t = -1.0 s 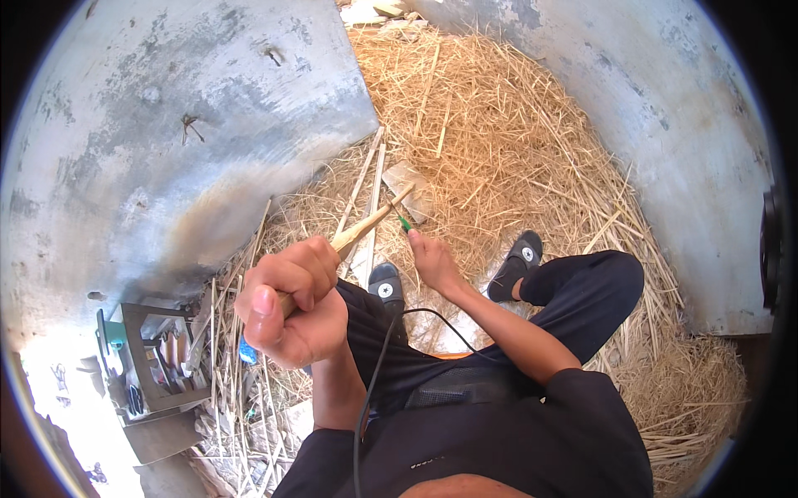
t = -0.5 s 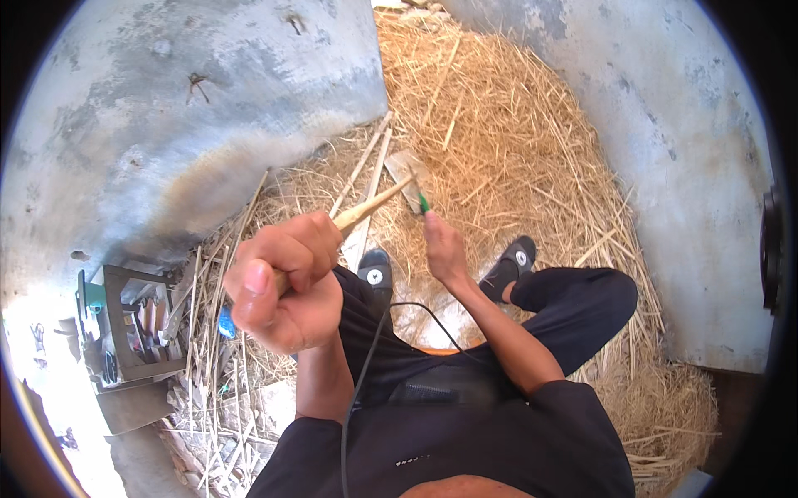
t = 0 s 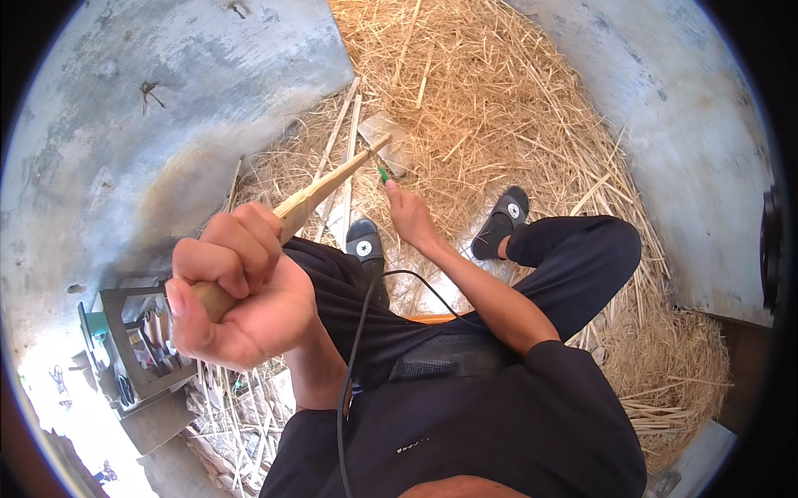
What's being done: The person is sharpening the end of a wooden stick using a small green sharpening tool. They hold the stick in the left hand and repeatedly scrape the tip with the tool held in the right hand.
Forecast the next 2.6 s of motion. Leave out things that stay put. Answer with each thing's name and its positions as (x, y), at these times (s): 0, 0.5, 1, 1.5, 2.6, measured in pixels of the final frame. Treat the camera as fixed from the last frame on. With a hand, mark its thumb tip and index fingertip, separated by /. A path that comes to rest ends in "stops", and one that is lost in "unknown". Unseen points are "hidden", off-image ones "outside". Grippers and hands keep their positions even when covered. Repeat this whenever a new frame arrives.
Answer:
tapered wooden stick: (308, 199) (303, 196) (291, 236) (340, 283) (302, 247)
small green-handled knife: (383, 172) (371, 176) (380, 173) (377, 202) (379, 179)
left hand: (172, 301)/(240, 290) (165, 290)/(229, 291) (185, 334)/(241, 320) (274, 401)/(312, 373) (192, 351)/(241, 335)
right hand: (389, 187)/(391, 210) (386, 186)/(390, 208) (388, 182)/(394, 207) (394, 206)/(397, 220) (393, 187)/(392, 196)

